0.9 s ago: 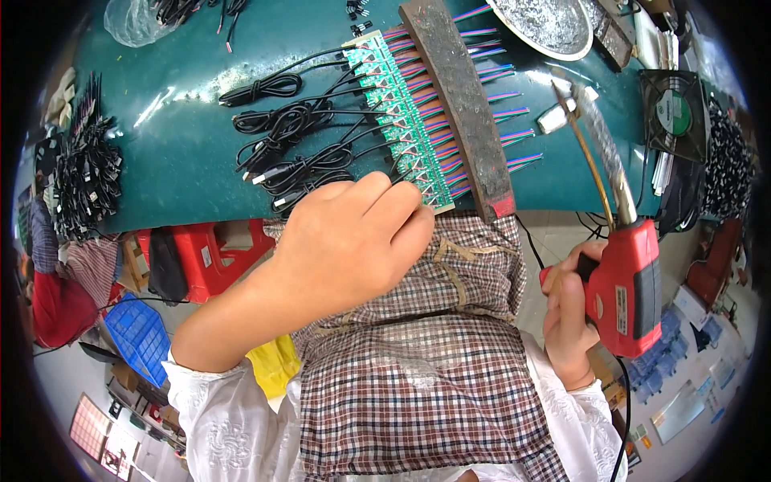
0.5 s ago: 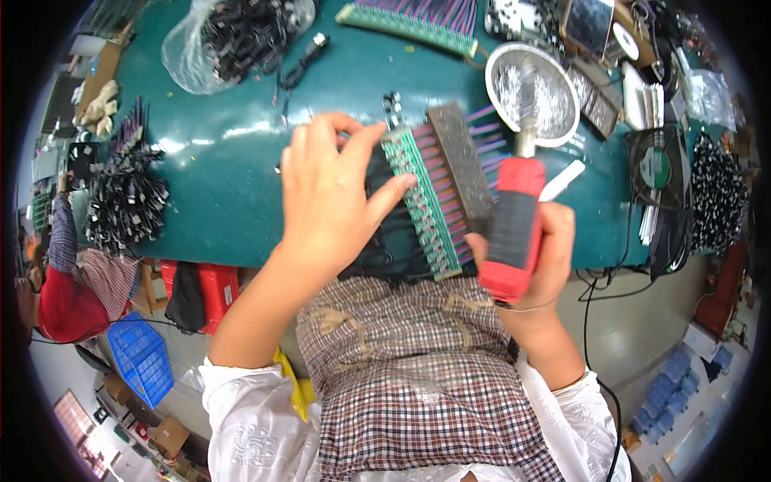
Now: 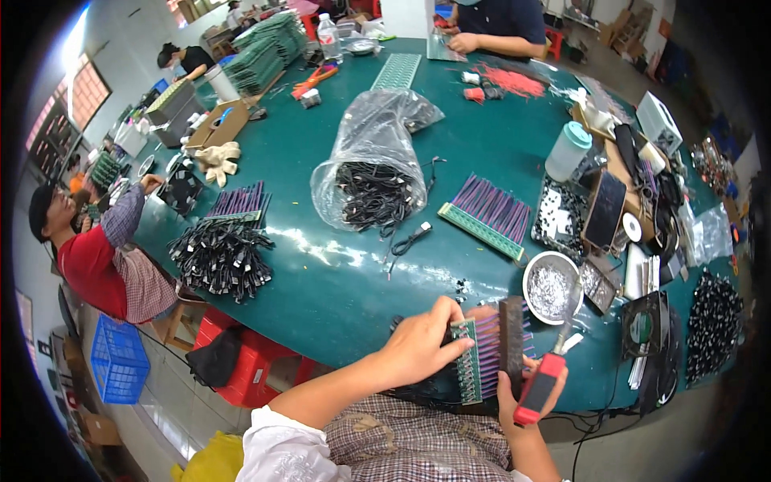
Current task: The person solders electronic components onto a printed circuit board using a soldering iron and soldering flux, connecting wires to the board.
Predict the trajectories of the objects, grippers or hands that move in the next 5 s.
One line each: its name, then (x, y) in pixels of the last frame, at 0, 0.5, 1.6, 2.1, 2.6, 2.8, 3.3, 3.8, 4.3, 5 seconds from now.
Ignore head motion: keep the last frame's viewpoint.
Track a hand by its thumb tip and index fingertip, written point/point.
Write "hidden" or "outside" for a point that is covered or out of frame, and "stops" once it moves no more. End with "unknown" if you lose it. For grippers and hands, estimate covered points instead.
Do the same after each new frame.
red soldering gun: (546, 376) (530, 354) (519, 346) (517, 346) (500, 350) (505, 354) (514, 365) (536, 367) (604, 394) (523, 347)
green circuit board strip with black USB cables: (466, 361) (312, 320) (232, 230) (230, 216) (229, 218) (238, 216) stops
dark metal weight bar: (511, 341) (507, 331) (503, 325) (500, 324) (487, 323) (493, 326) (496, 336) (502, 343) (550, 343) (501, 330)
green circuit board strip with purple wires: (482, 229) (482, 229) (482, 229) (482, 229) (482, 229) (482, 229) (478, 221) (485, 231) (468, 320) (468, 357)
left hand: (469, 341)/(452, 318) (289, 270)/(273, 260) (257, 247)/(231, 214) (232, 210)/(217, 195) (240, 199)/(225, 193) (378, 215)/(383, 199) (467, 221)/(473, 212) (474, 231)/(478, 228) (470, 324)/(465, 318) (467, 359)/(464, 354)
right hand: (502, 378)/(545, 360) (502, 366)/(535, 350) (505, 366)/(527, 349) (501, 365)/(524, 348) (492, 360)/(516, 348) (497, 364)/(520, 353) (489, 368)/(523, 359) (497, 372)/(535, 359) (537, 384)/(581, 367) (501, 359)/(534, 342)

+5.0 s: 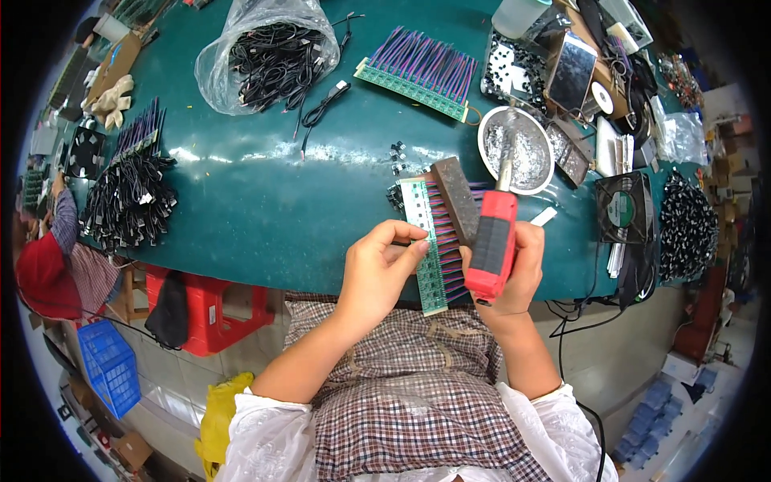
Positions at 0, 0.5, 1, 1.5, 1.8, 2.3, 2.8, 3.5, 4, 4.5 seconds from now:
red soldering gun: (493, 229) (512, 251) (474, 244) (591, 285) (603, 306) (603, 292) (600, 292) (593, 287) (615, 287) (629, 304)
dark metal weight bar: (461, 207) (470, 215) (453, 210) (463, 237) stops
left hand: (424, 248)/(418, 242) (416, 256)/(409, 244) (413, 263)/(404, 253) (474, 58)/(484, 57) (496, 58)/(502, 56) (510, 112)/(511, 104) (501, 92)/(491, 82) (512, 104)/(490, 101) (520, 64)/(493, 67) (387, 141)/(370, 142)
right hand: (466, 245)/(507, 222) (471, 259)/(512, 236) (451, 254)/(488, 240) (530, 281)/(571, 266) (560, 301)/(584, 283) (566, 286)/(589, 271) (564, 288)/(584, 273) (556, 284)/(577, 275) (572, 285)/(588, 272) (582, 296)/(606, 283)

